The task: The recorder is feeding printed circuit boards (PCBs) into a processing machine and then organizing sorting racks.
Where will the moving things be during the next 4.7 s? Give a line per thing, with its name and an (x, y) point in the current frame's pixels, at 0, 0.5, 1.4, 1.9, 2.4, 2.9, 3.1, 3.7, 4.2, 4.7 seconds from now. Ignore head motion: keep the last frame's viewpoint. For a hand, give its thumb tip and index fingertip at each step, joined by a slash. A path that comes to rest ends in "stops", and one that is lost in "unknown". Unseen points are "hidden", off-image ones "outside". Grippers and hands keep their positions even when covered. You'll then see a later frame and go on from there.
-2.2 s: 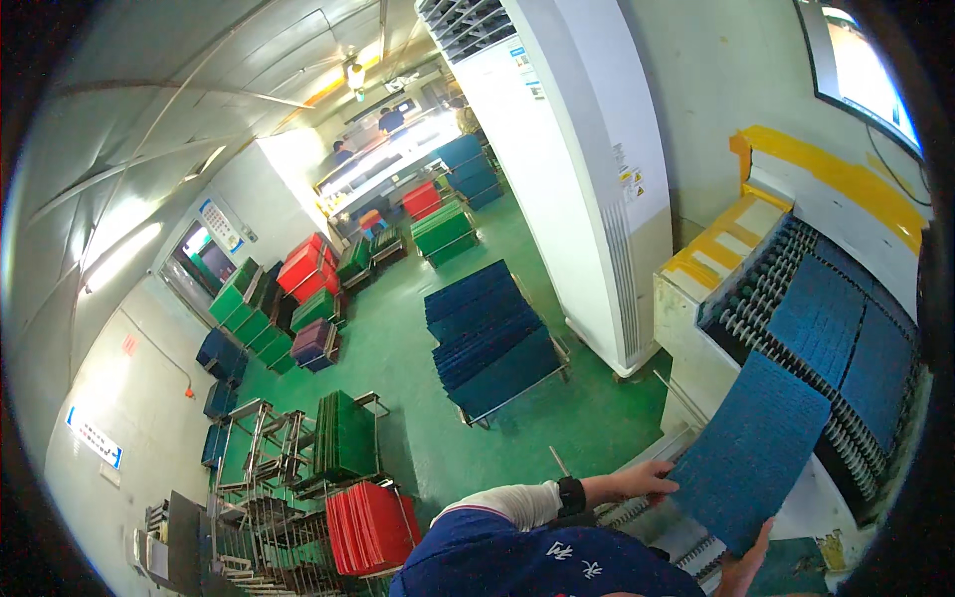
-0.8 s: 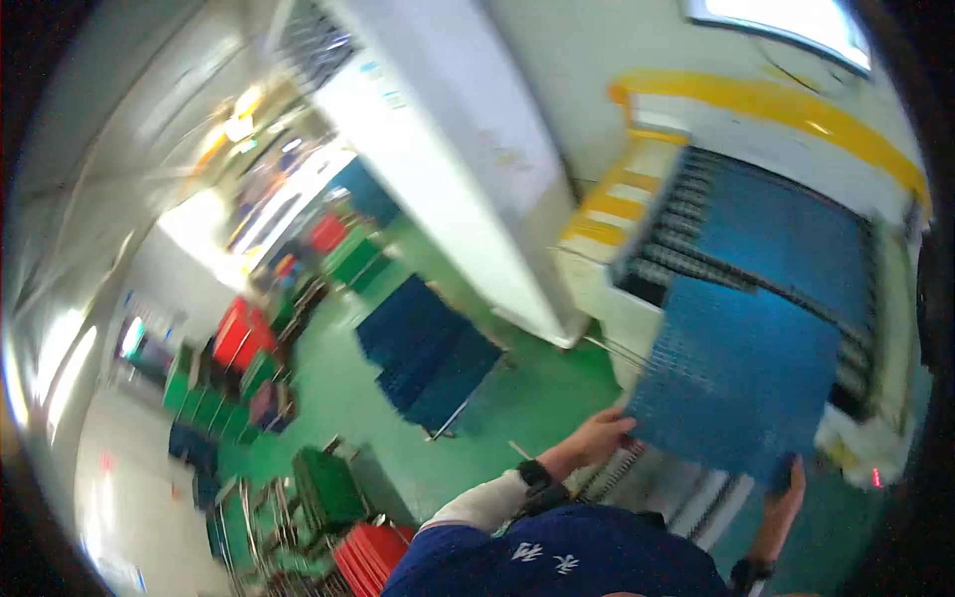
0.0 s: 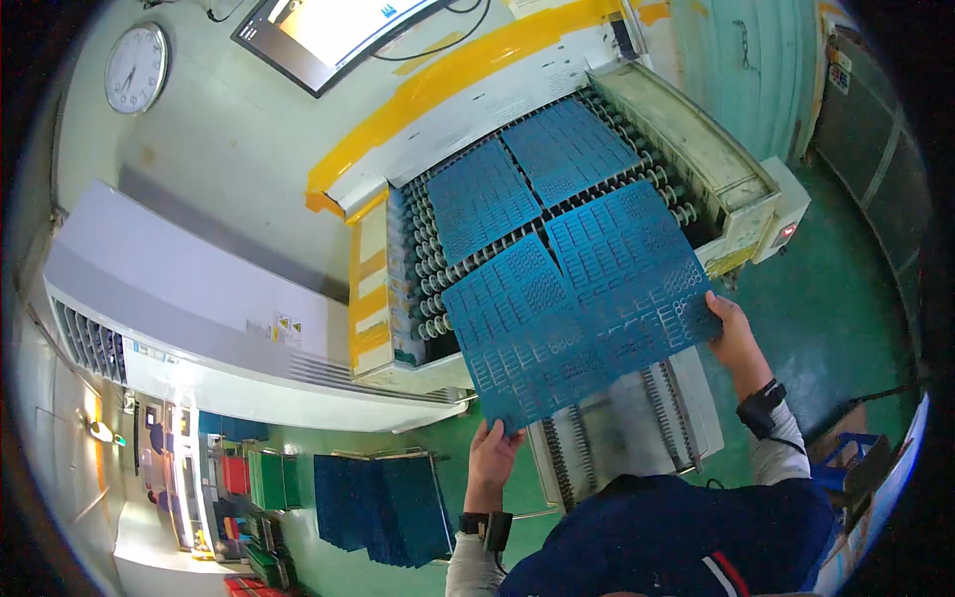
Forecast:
blue circuit board: (515, 331) (520, 307) (538, 292) (527, 289) (522, 282) (518, 282) (517, 284) (468, 284) stops
blue circuit board: (630, 276) (633, 255) (639, 241) (632, 233) (630, 231) (619, 229) (598, 216) stops
left hand: (498, 424)/(501, 413) (485, 406)/(488, 396) (475, 385)/(479, 380) (477, 380)/(477, 374) (479, 375)/(479, 368) (472, 370)/(474, 364) (468, 377)/(475, 373) (546, 489)/(541, 479) (550, 480)/(555, 477) (542, 481)/(546, 476)
right hand: (710, 291)/(698, 296) (706, 275)/(692, 280) (675, 283)/(666, 283) (671, 273)/(663, 273) (672, 270)/(662, 269) (659, 279)/(650, 291) (629, 328)/(629, 338) (606, 375)/(597, 358) (611, 364)/(608, 356) (608, 354)/(602, 350)

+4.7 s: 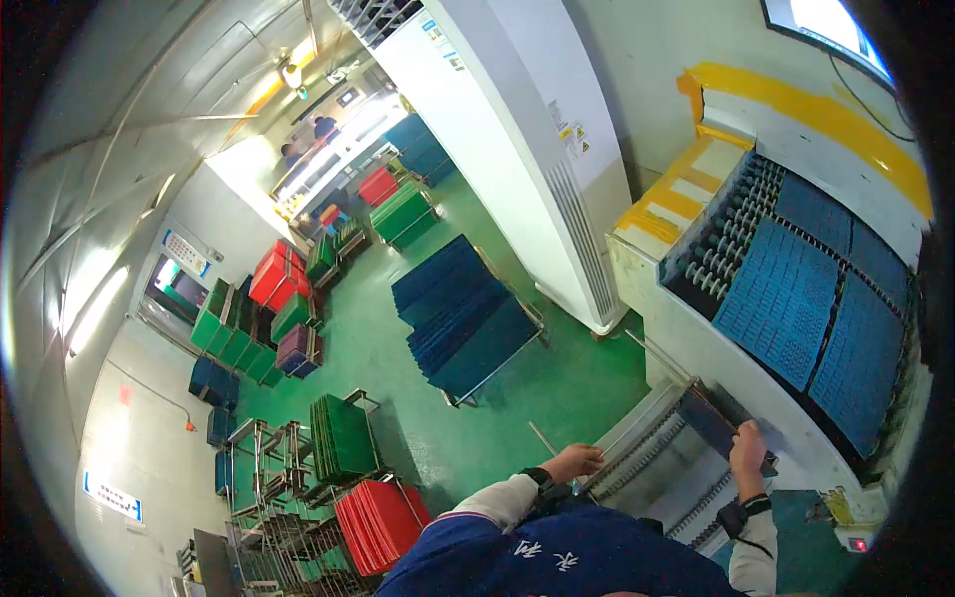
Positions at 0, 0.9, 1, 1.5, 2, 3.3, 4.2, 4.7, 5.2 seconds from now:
blue circuit board: (716, 425) (744, 430) (744, 431) (737, 429) (737, 430) (729, 409) (734, 380) (739, 371) (741, 358)
blue circuit board: (722, 428) (749, 435) (749, 436) (742, 435) (744, 437) (789, 445) (805, 440) (811, 435) (822, 426)
left hand: (599, 452)/(603, 452) (659, 464)/(659, 466) (660, 466)/(657, 466) (652, 456)/(648, 453) (656, 459)/(650, 459) (652, 434)/(663, 430) (651, 406)/(659, 403) (654, 394)/(662, 391) (658, 381)/(665, 378)
right hand: (738, 443)/(739, 436) (777, 475)/(779, 469) (775, 476)/(775, 469) (766, 486)/(756, 476) (765, 498)/(756, 481) (787, 531)/(800, 516) (787, 509)/(791, 495) (797, 504)/(802, 493) (809, 498)/(814, 487)

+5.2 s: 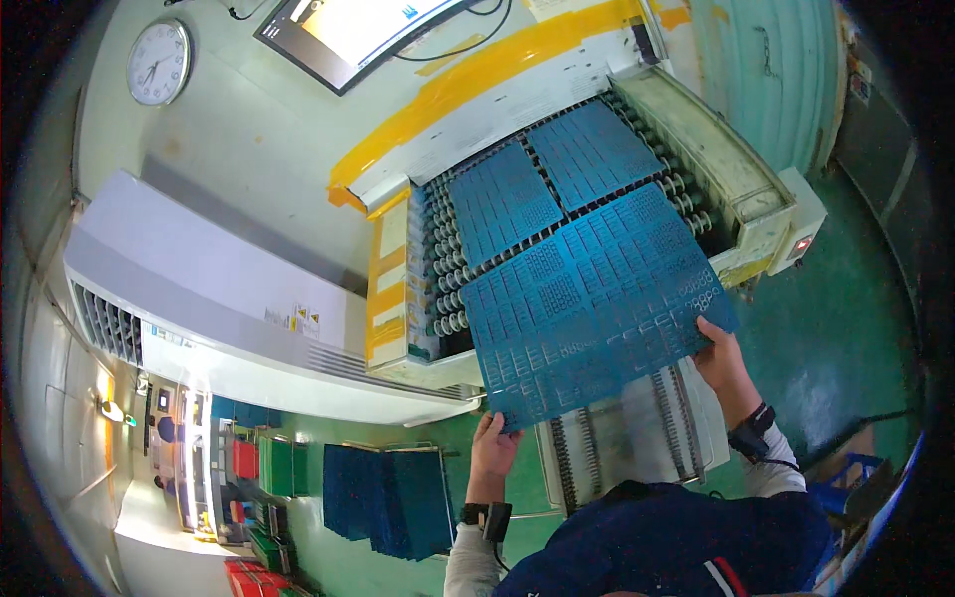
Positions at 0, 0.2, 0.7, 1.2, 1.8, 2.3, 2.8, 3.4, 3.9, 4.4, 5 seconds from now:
blue circuit board: (531, 334) (531, 330) (530, 319) (529, 313) (529, 305) (527, 299) (523, 293) (507, 274) stops
blue circuit board: (645, 279) (642, 276) (641, 267) (643, 258) (638, 253) (636, 248) (632, 241) (608, 223) stops
left hand: (498, 417)/(500, 410) (495, 410)/(497, 404) (492, 401)/(494, 394) (486, 391)/(489, 384) (486, 378)/(489, 372) (483, 376)/(486, 372) (479, 381)/(483, 375) (476, 422)/(483, 414) (534, 501)/(540, 496) (560, 510)/(565, 507) (569, 501)/(571, 504)
right hand: (702, 318)/(697, 307) (699, 312)/(692, 300) (698, 303)/(691, 291) (698, 290)/(692, 281) (695, 281)/(687, 270) (694, 276)/(686, 273) (691, 276)/(684, 286) (619, 345)/(622, 349) (596, 374)/(600, 364) (605, 365)/(608, 362) (602, 356)/(605, 354)

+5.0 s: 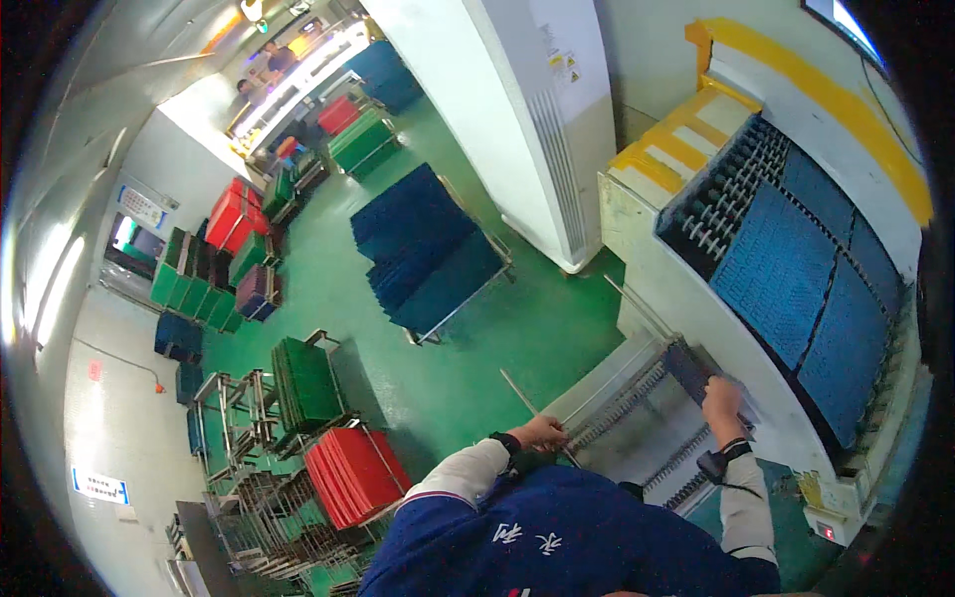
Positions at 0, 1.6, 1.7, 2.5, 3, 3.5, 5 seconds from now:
blue circuit board: (704, 381) (763, 417) (763, 416) (767, 399) (770, 389) (778, 379) (792, 358)
right hand: (713, 388)/(715, 390) (738, 476)/(729, 476) (738, 473)/(728, 474) (745, 456)/(731, 452) (749, 447)/(735, 444) (759, 437)/(744, 434) (780, 413)/(763, 410)

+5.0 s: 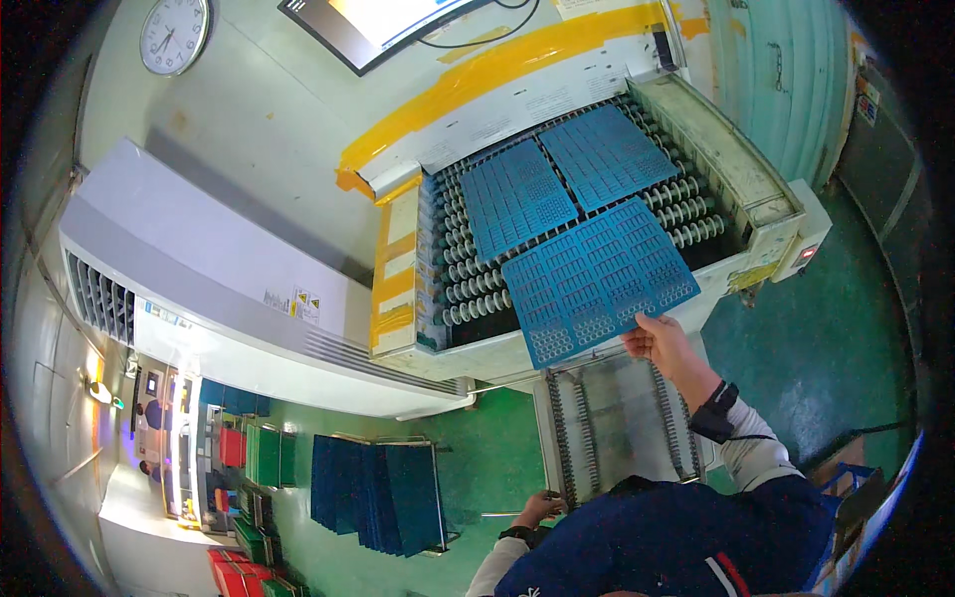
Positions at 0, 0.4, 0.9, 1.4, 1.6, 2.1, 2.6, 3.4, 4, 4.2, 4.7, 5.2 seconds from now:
blue circuit board: (598, 282) (597, 275) (594, 269) (590, 266) (586, 265) (562, 255) (562, 255) (562, 255) (562, 255) (562, 255) (562, 255) hidden
slotted metal rack: (619, 431) (619, 431) (619, 431) (619, 431) (619, 431) (619, 431) (623, 425) (624, 435) (621, 434) (633, 425) (623, 424) (595, 466)
left hand: (563, 499)/(560, 496) (564, 499)/(562, 496) (565, 500)/(562, 497) (565, 503)/(559, 498) (565, 503)/(557, 500) (614, 506)/(601, 522) (637, 503)/(629, 506) (646, 506)/(640, 518) (640, 491)/(643, 502) (569, 471)/(567, 475) (583, 469)/(566, 462) (551, 509)/(548, 504)
right hand: (642, 313)/(632, 327) (636, 307)/(628, 319) (634, 299)/(627, 314) (630, 297)/(623, 315) (628, 293)/(620, 312) (607, 338)/(610, 352) (600, 347)/(610, 344) (605, 352)/(612, 347) (606, 354)/(604, 356) (625, 343)/(626, 344) (697, 367)/(701, 356) (650, 401)/(663, 404)

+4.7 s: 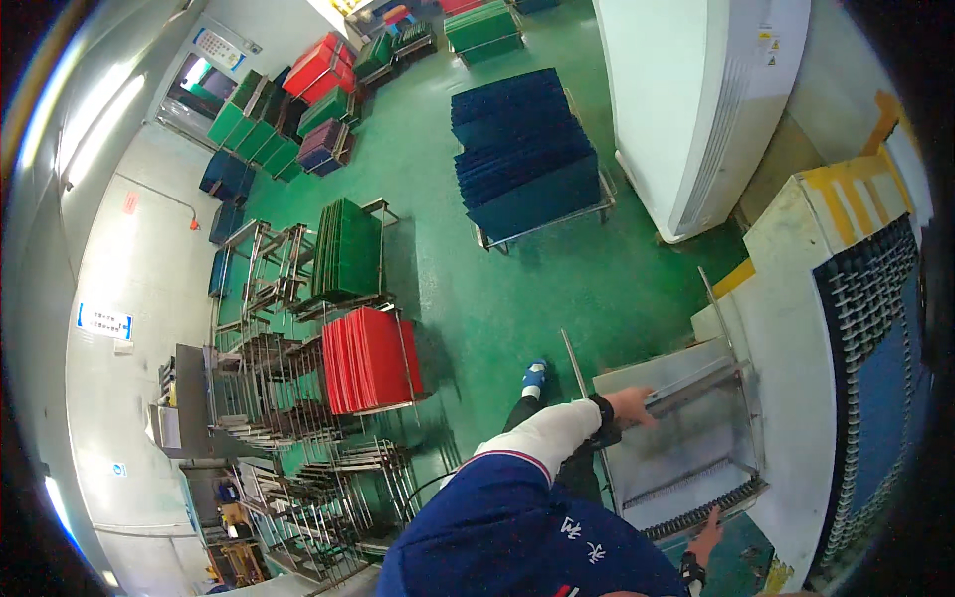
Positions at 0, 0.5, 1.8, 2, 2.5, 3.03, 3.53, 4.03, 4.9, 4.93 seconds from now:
slotted metal rack: (682, 448) (649, 430) (337, 457) (339, 491) (353, 507) (351, 500) hidden hidden hidden hidden
left hand: (650, 423)/(651, 395) (603, 396)/(604, 385) (356, 510)/(361, 513) (361, 540)/(364, 546) (374, 545)/(374, 552) (373, 542)/(372, 547) (361, 485)/(365, 486) (384, 433)/(391, 431) (407, 322)/(412, 325) (407, 319)/(412, 322)
right hand: (715, 516)/(718, 513) (705, 480)/(695, 489) (329, 398)/(335, 390) (326, 445)/(332, 434) (340, 471)/(344, 461) (355, 470)/(359, 466) (405, 416)/(411, 414) (492, 413)/(499, 417) (529, 379)/(531, 385) (526, 375)/(528, 380)

